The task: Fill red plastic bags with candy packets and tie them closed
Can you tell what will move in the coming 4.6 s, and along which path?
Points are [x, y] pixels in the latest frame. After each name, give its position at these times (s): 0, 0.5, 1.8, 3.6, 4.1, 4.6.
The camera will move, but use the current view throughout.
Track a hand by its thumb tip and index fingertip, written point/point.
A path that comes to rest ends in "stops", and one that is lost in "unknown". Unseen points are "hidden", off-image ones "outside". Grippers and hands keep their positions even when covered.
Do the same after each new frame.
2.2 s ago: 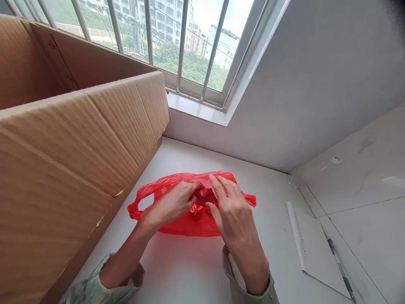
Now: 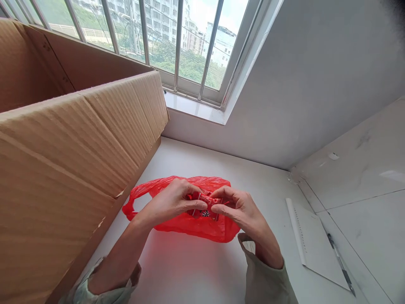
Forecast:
red plastic bag: [189, 220] [189, 220] [189, 220] [193, 214] stops
red candy packet with black lettering: [207, 208] [205, 199] [201, 194] [199, 191] hidden hidden
left hand: [208, 205]/[200, 217] [207, 208]/[197, 203] [206, 193]/[203, 192] unknown
right hand: [212, 208]/[209, 202] [212, 215]/[208, 187] [221, 209]/[211, 206] [214, 198]/[206, 203] [202, 207]/[193, 200] [204, 210]/[203, 208]

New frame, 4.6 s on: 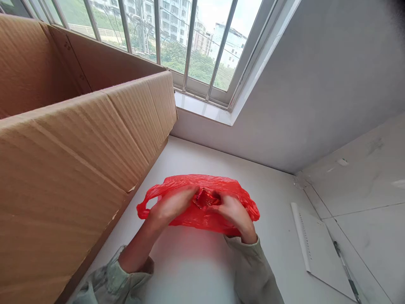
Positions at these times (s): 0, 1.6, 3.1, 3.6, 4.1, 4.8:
small candy packet with round white label: hidden hidden hidden [206, 186] [209, 191] [213, 193]
left hand: [202, 205]/[196, 207] [217, 189]/[209, 194] unknown
right hand: [210, 208]/[209, 206] [218, 189]/[220, 197] [231, 195]/[226, 194] [207, 201]/[199, 201] [209, 187]/[208, 190] [215, 186]/[215, 190]

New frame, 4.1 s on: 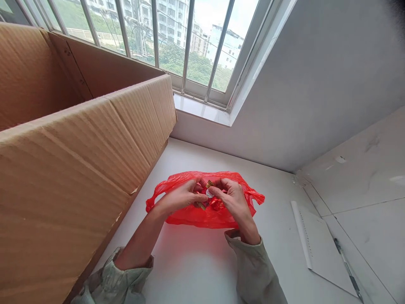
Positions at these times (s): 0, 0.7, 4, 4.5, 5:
red plastic bag: [202, 209] [202, 209] [211, 200] stops
left hand: [211, 199]/[207, 190] [212, 204]/[211, 192] [221, 198]/[218, 199] unknown
right hand: [209, 187]/[209, 191] [216, 187]/[216, 190] [224, 194]/[220, 197] [227, 195]/[230, 201] unknown

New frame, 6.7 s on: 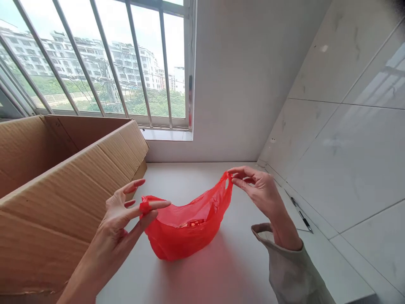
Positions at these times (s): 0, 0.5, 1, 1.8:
red plastic bag: [187, 226] [205, 226] [196, 237] [198, 241]
left hand: [157, 209]/[166, 205] [215, 229]/[210, 190] [211, 198]/[205, 225] [197, 234]/[195, 229]
right hand: [232, 179]/[227, 172] [222, 193]/[211, 191] [210, 200]/[208, 201] [214, 207]/[201, 202]

